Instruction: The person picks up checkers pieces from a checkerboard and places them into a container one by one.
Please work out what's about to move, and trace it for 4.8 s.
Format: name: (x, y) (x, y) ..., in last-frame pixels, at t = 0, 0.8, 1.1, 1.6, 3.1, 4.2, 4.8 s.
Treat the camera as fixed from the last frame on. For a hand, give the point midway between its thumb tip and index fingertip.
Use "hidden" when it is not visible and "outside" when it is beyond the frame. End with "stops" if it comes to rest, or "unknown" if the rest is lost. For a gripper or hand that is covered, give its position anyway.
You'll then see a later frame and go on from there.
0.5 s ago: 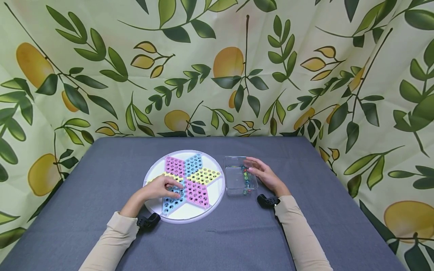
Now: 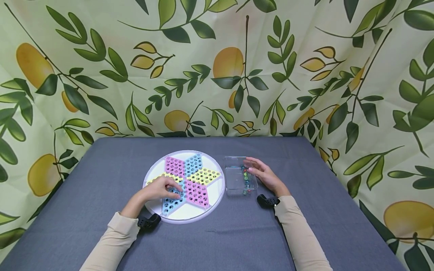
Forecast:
small translucent marble: hidden (182, 192) (186, 187) (192, 183) (212, 177) (223, 178) (227, 180)
left hand: (181, 197) (182, 194) (187, 191) (193, 186) (213, 180) (225, 181) (230, 183)

